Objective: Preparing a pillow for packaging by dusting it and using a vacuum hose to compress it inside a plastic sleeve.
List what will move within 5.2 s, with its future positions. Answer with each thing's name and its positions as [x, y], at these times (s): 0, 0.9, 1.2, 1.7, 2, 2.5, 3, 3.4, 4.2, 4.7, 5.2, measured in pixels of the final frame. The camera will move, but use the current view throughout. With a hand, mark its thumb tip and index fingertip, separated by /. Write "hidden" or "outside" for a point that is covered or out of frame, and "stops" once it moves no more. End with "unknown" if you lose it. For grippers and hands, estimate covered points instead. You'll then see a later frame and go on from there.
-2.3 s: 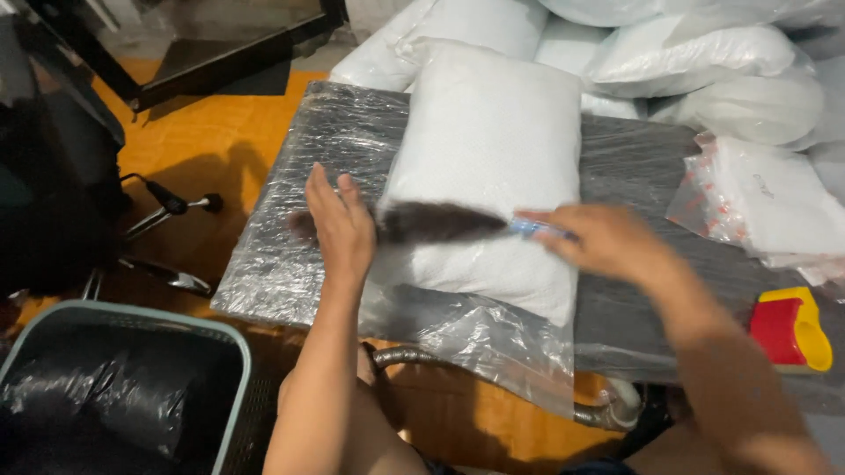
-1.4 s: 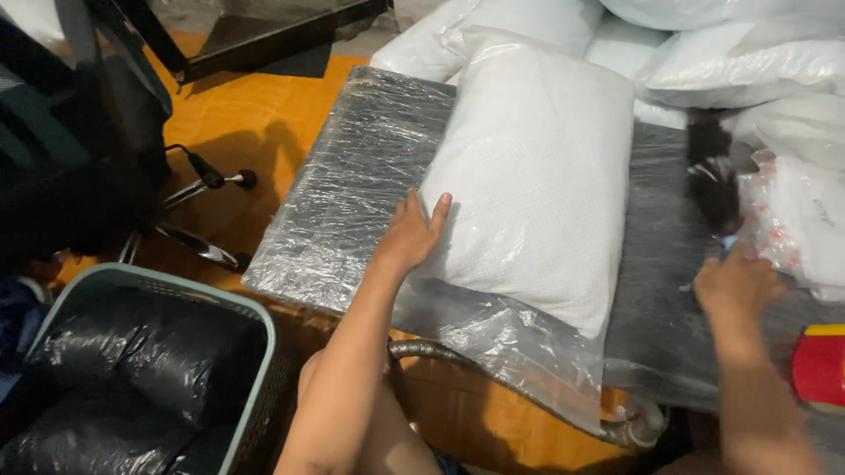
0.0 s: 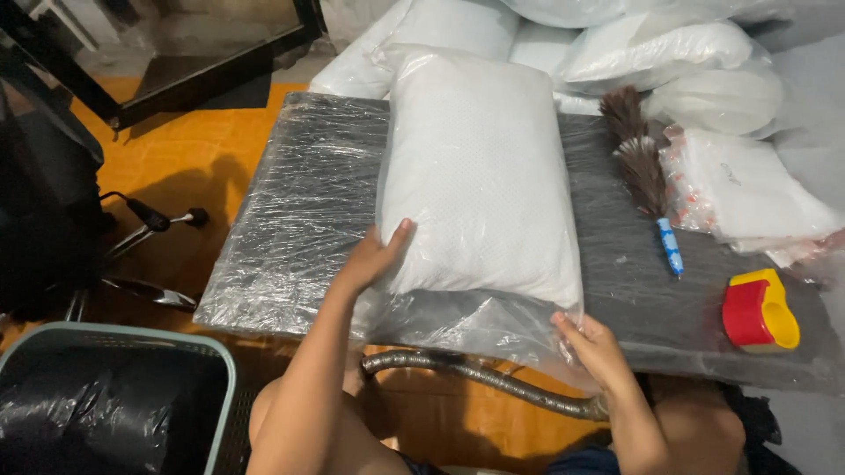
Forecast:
white pillow in clear plastic sleeve: [475, 187] [473, 185] [470, 183] [469, 184] [469, 184] [472, 194] [480, 181] [503, 149] [519, 209] [509, 179] [503, 182]
brown feather duster with blue handle: [643, 174] [641, 172] [635, 179] [470, 369] [457, 381] [661, 238] stops
left hand: [413, 216]/[389, 230] [388, 263]/[364, 245] [389, 265]/[376, 242] [321, 196]/[310, 194] [335, 206]/[323, 206] [399, 249]/[362, 271] [420, 255]/[395, 232] [529, 325]/[521, 247] [435, 233]/[400, 202] [447, 242]/[406, 224] [430, 298]/[398, 248]
right hand: [561, 316]/[560, 328] [654, 255]/[676, 248] [666, 242]/[679, 249] [585, 382]/[574, 348] [571, 396]/[560, 369] [648, 311]/[678, 292] [490, 333]/[557, 268] [532, 312]/[512, 281] [640, 327]/[612, 318] [559, 243]/[571, 232] [623, 319]/[633, 286]

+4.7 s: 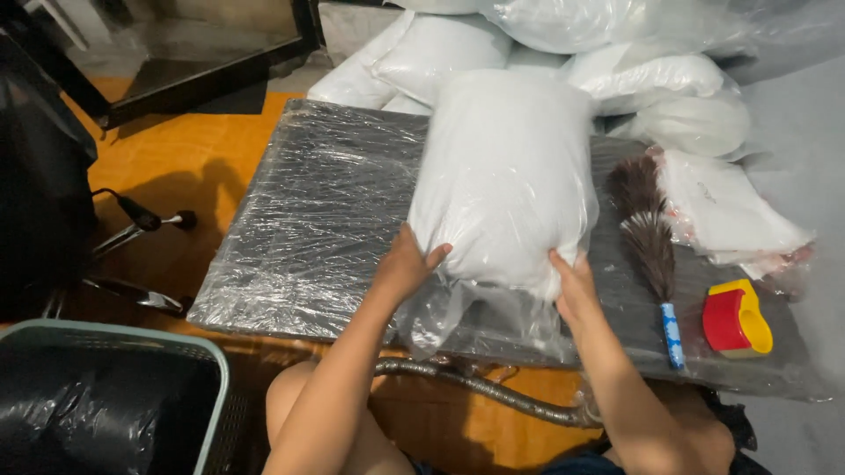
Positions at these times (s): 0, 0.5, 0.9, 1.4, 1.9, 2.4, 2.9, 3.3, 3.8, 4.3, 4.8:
brown feather duster with blue handle: [650, 248] [650, 248] [650, 244] [491, 341] [583, 249] [664, 244] stops
left hand: [447, 245]/[406, 228] [432, 299]/[399, 251] [400, 300]/[392, 245] [379, 228]/[346, 214] [389, 233]/[355, 227] [420, 286]/[386, 241] [391, 285]/[382, 248] [407, 291]/[376, 246] [537, 356]/[541, 305] [548, 370]/[548, 353] [570, 353]/[571, 354]
right hand: [551, 249]/[561, 239] [611, 321]/[619, 290] [660, 308]/[672, 290] [611, 372]/[580, 343] [629, 340]/[633, 321] [566, 329]/[586, 309] [603, 347]/[593, 344] [578, 368]/[580, 364] [599, 366]/[596, 361] [615, 362]/[608, 359] [607, 390]/[606, 382]

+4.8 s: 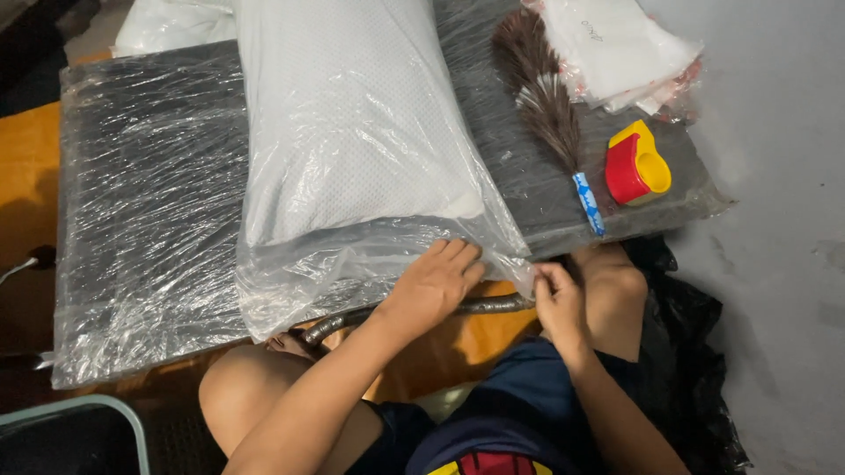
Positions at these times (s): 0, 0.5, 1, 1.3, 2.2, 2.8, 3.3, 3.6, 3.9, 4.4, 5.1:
vacuum hose with grey nozzle: [523, 293] [509, 281] [481, 320] [499, 313] [501, 280] [515, 273] [507, 262] [500, 277] [514, 265] stops
left hand: [474, 271]/[477, 270] [466, 270]/[468, 273] [463, 262]/[451, 259] [465, 259]/[457, 251] [465, 257]/[462, 254] [462, 254]/[463, 246] [467, 245]/[461, 247] [466, 241]/[466, 243] [463, 246]/[465, 244] [473, 240]/[477, 238] [484, 238]/[489, 235]
right hand: [533, 278]/[530, 271] [499, 295]/[513, 271] [472, 336]/[485, 312] [485, 331]/[500, 308] [501, 286]/[500, 270] [518, 274]/[516, 250] [514, 264]/[511, 239] [505, 287]/[514, 240] [520, 271]/[522, 238] [516, 272]/[527, 228] [506, 270]/[513, 236]

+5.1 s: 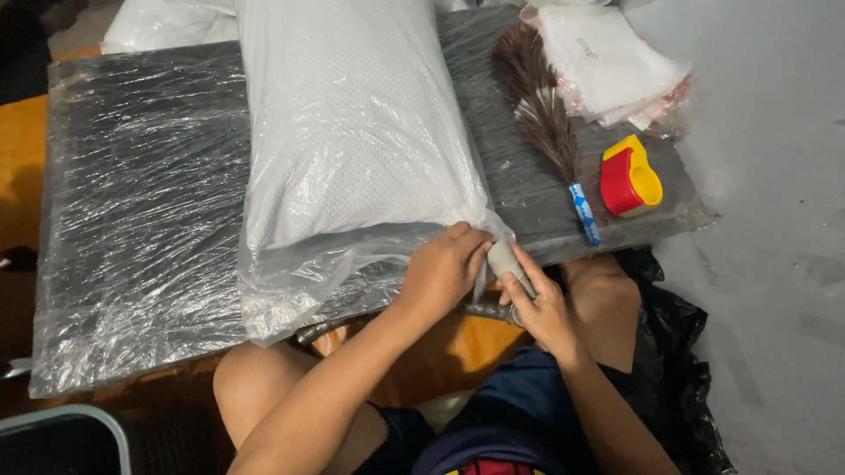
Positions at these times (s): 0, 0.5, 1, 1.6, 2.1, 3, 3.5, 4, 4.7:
vacuum hose with grey nozzle: [512, 277] [515, 270] [504, 266] [494, 272] [503, 279] [484, 287] [480, 287] [473, 287] [472, 279]
left hand: [486, 248]/[490, 244] [498, 267]/[498, 241] [488, 260]/[468, 261] [490, 251]/[473, 260] [486, 257]/[475, 263] [485, 284]/[473, 281] [492, 281]/[462, 267] [470, 261]/[462, 268] [486, 263]/[476, 280]
right hand: [505, 279]/[512, 246] [503, 267]/[518, 234] [497, 269]/[514, 250] [481, 287]/[498, 255] [488, 283]/[503, 256] [474, 263]/[489, 259] [482, 253]/[491, 249] [473, 266]/[485, 263] [470, 205]/[432, 231]

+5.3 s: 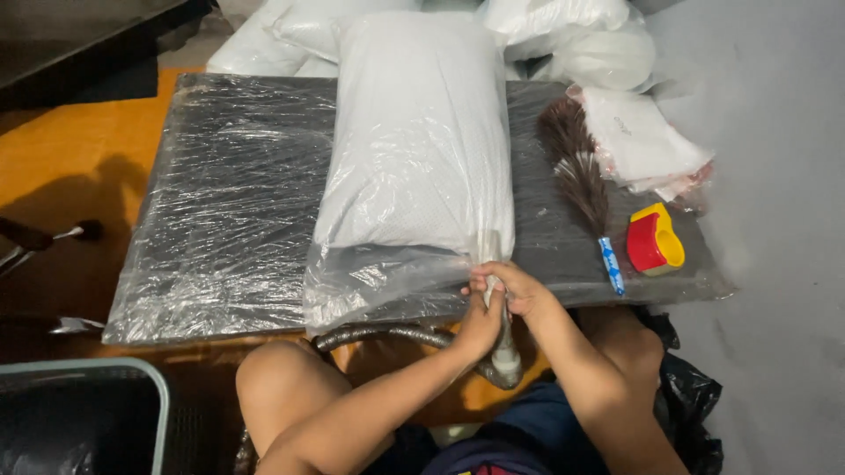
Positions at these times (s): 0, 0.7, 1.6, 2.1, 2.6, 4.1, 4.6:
white pillow in clear plastic sleeve: [419, 142] [417, 148] [408, 183] [403, 204] [396, 203] [430, 151] [428, 157]
vacuum hose with grey nozzle: [495, 301] [495, 307] [505, 299] [507, 292] [505, 294] [504, 313] [509, 317]
left hand: [503, 282]/[495, 291] [493, 324]/[471, 340] outside outside outside unknown
right hand: [473, 268]/[479, 278] [469, 272]/[480, 277] [479, 254]/[487, 257] [481, 237]/[491, 245] [480, 239]/[491, 246] [477, 271]/[492, 280] [480, 276]/[493, 284]

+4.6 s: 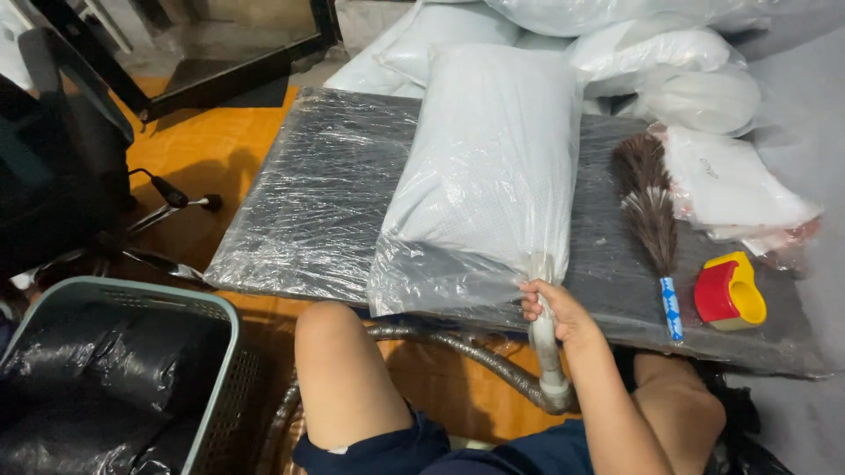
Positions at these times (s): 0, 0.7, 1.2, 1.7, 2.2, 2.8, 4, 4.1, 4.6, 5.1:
white pillow in clear plastic sleeve: [486, 169] [502, 162] [508, 172] [499, 175] [498, 175] [498, 185] [491, 192] stops
vacuum hose with grey nozzle: [544, 330] [548, 330] [553, 351] [540, 358] [540, 357] [541, 366] [534, 370] stops
right hand: [521, 285]/[533, 296] [524, 287]/[532, 290] [526, 310]/[537, 319] [520, 323]/[521, 327] [518, 322]/[516, 324] [521, 336]/[513, 333] [517, 340]/[512, 336] [517, 341]/[513, 337] [516, 341]/[515, 339] [513, 334]/[509, 333]

